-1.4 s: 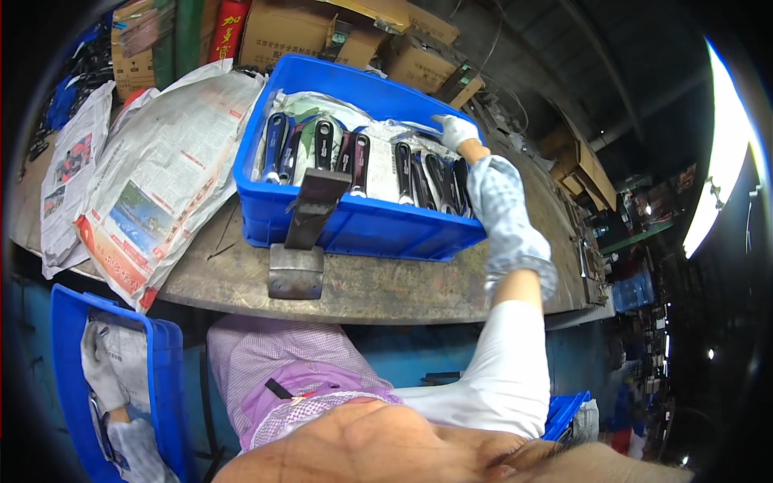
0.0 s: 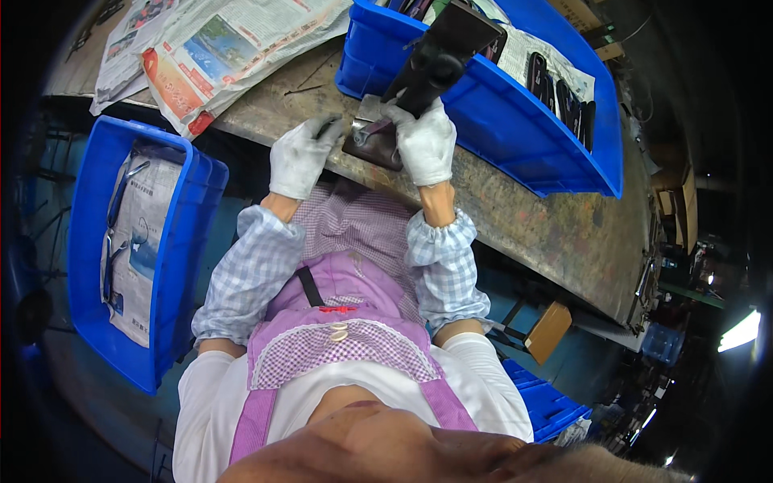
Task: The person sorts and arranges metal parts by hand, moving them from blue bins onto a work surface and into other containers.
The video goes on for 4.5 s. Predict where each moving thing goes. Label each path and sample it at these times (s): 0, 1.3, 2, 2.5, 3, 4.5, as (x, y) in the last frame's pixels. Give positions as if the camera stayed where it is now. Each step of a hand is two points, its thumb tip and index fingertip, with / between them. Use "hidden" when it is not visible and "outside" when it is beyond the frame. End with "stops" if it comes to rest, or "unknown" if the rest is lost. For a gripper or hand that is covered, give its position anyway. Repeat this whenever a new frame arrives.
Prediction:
dark pan handle with forked metal bracket: (417, 97) (158, 184) (161, 175) (165, 165) stops
dark pan handle with forked metal bracket: (532, 92) (532, 92) (529, 69) (435, 110) (411, 86) (166, 164)
dark pan handle with forked metal bracket: (580, 108) (580, 108) (580, 108) (580, 108) (580, 108) (625, 142)
left hand: (340, 132)/(336, 118) (159, 198)/(156, 208) (353, 130)/(353, 116) (333, 159)/(334, 140) (378, 139)/(341, 137) (159, 192)/(153, 165)
right hand: (390, 107)/(402, 95) (395, 204)/(381, 194) (536, 81)/(540, 83) (404, 116)/(406, 112) (393, 141)/(409, 117) (621, 119)/(623, 129)

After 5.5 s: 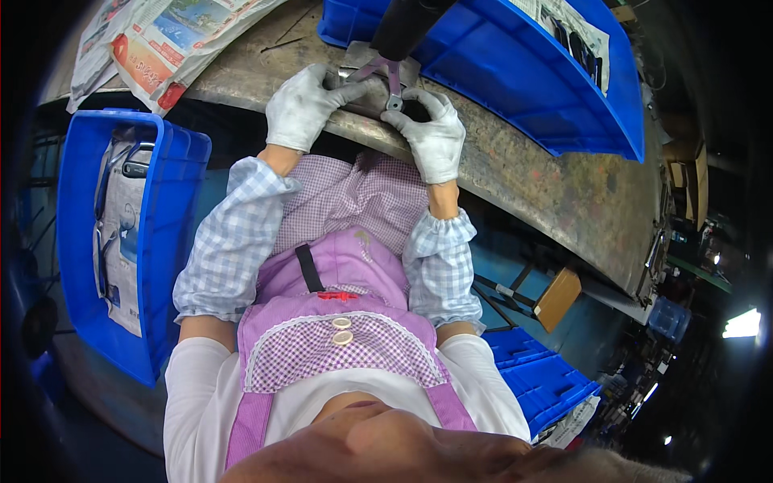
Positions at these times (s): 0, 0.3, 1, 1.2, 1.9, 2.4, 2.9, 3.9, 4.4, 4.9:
dark pan handle with forked metal bracket: (399, 34) (409, 29) (134, 199) (135, 196) (141, 187) stops
dark pan handle with forked metal bracket: hidden hidden hidden hidden (565, 43) (638, 93) (411, 41) (279, 174) (146, 200) (143, 209)
left hand: (363, 92)/(328, 92) (368, 88)/(326, 91) (128, 172)/(136, 188) (138, 197)/(136, 201) (198, 111)/(195, 108) (303, 117)/(298, 112) (315, 92)/(319, 77) (279, 158)/(287, 141) (152, 211)/(152, 193) (133, 161)/(128, 146)
right hand: (386, 116)/(405, 99) (394, 101)/(410, 86) (369, 121)/(348, 107) (359, 145)/(329, 138) (574, 46)/(554, 22) (598, 70)/(593, 59) (392, 56)/(398, 43) (317, 131)/(283, 126) (435, 137)/(417, 128) (595, 84)/(608, 100)

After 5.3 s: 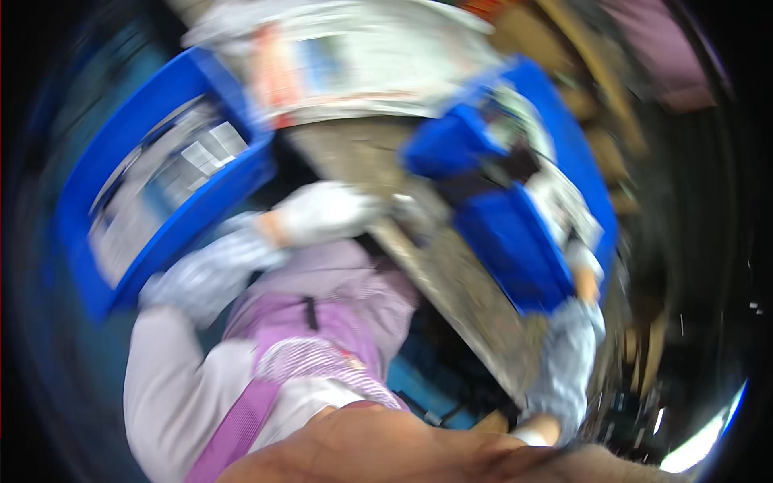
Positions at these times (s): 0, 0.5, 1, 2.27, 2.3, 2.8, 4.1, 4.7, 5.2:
dark pan handle with forked metal bracket: (575, 239) (584, 283) (461, 199) (157, 204) (159, 205) (172, 190) stops
dark pan handle with forked metal bracket: (571, 259) (571, 259) (571, 259) (571, 259) (571, 259) (571, 259) (455, 208) (450, 177) (172, 181)
left hand: (362, 223)/(370, 212) (377, 230)/(391, 205) (375, 207)/(381, 199) (167, 175)/(164, 185) (180, 175)/(175, 184) (166, 176)/(162, 172) (366, 202)/(366, 201) (401, 214)/(377, 204) (194, 194)/(192, 175)
right hand: (557, 252)/(561, 252) (577, 266)/(560, 259) (427, 211)/(426, 204) (384, 242)/(373, 226) (389, 244)/(377, 229) (572, 247)/(570, 242) (434, 208)/(442, 204) (423, 223)/(440, 210) (368, 231)/(362, 213)

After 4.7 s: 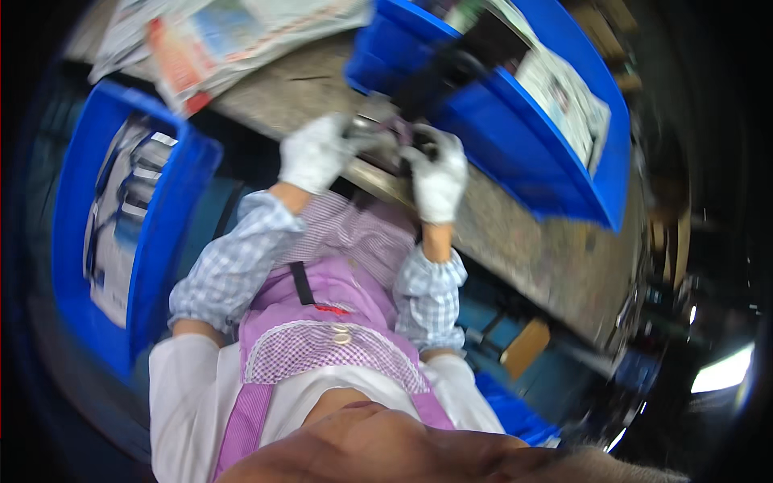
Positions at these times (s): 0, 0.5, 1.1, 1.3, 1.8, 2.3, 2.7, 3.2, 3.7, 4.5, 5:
dark pan handle with forked metal bracket: (425, 87) (125, 210) (128, 238) (131, 229) stops
dark pan handle with forked metal bracket: hidden hidden hidden (591, 163) (678, 240) (446, 115) (434, 98) (307, 192) (114, 274) hidden hidden
left hand: (377, 143)/(348, 140) (150, 210)/(145, 191) (149, 221)/(145, 206) (126, 207)/(124, 187) (306, 184)/(313, 166) (336, 158)/(346, 143) (378, 145)/(355, 135) (325, 154)/(334, 171) (120, 234)/(117, 234) outside (469, 5)/outside
right hand: (404, 147)/(422, 128) (340, 175)/(325, 158) (586, 145)/(594, 143) (579, 158)/(590, 170) (666, 216)/(660, 196) (421, 132)/(428, 118) (438, 140)/(446, 128) (332, 156)/(316, 146) (104, 268)/(66, 273) (609, 191)/(622, 146) (539, 66)/(520, 50)

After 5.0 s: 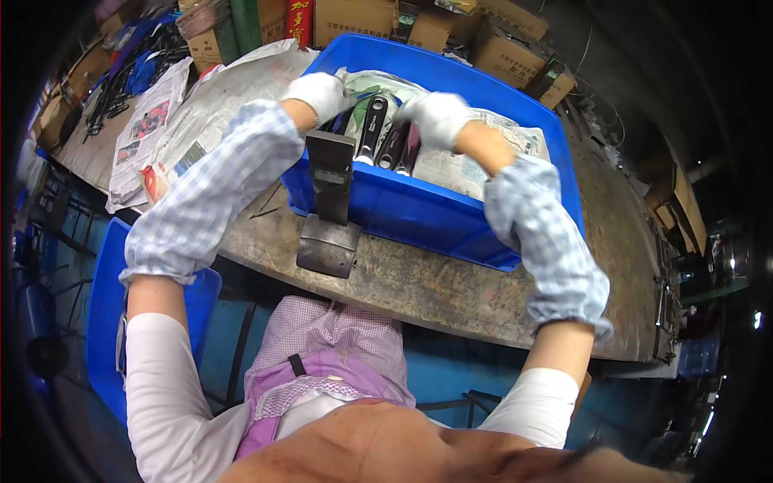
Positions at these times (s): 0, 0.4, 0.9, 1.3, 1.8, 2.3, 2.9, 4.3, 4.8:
dark pan handle with forked metal bracket: (394, 142) (390, 147) (422, 253) (351, 223) (351, 193) (229, 333) (132, 353) hidden hidden
dark pan handle with forked metal bracket: hidden (321, 115) (321, 115) hidden hidden hidden hidden hidden (341, 115)
left hand: (350, 103)/(338, 92) (225, 184)/(234, 174) (297, 276)/(296, 262) (289, 274)/(288, 264) (326, 253)/(301, 255) (238, 316)/(248, 301) (136, 350)/(131, 346) (255, 221)/(253, 206) (350, 124)/(327, 108)
right hand: (425, 126)/(406, 120) (409, 130)/(396, 125) (396, 242)/(398, 228) (328, 240)/(334, 232) (350, 253)/(364, 238) (258, 295)/(237, 292) (267, 315)/(251, 312) (266, 346)/(258, 346) (389, 256)/(388, 249)

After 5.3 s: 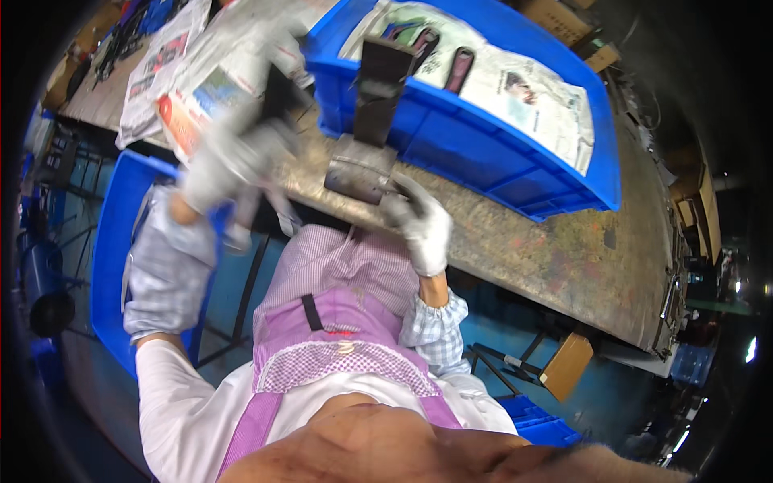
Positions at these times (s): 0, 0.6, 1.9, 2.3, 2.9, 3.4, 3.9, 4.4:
dark pan handle with forked metal bracket: (266, 133) (375, 130) (157, 300) (159, 329) (156, 325) stops
dark pan handle with forked metal bracket: (459, 70) (459, 70) (459, 70) (459, 70) (583, 157) (388, 175) (392, 124) (292, 239)
left hand: (285, 136)/(284, 124) (306, 188)/(307, 178) (153, 274)/(144, 272) (158, 317)/(148, 313) (297, 199)/(299, 175) (332, 210)/(334, 208) (356, 182)/(331, 180) (284, 225)/(311, 234)
right hand: (378, 210)/(380, 190) (355, 155)/(364, 154) (332, 221)/(318, 214) (465, 66)/(443, 58) (531, 157)/(552, 166) (357, 188)/(362, 188) (391, 173)/(401, 157) (298, 214)/(276, 206)

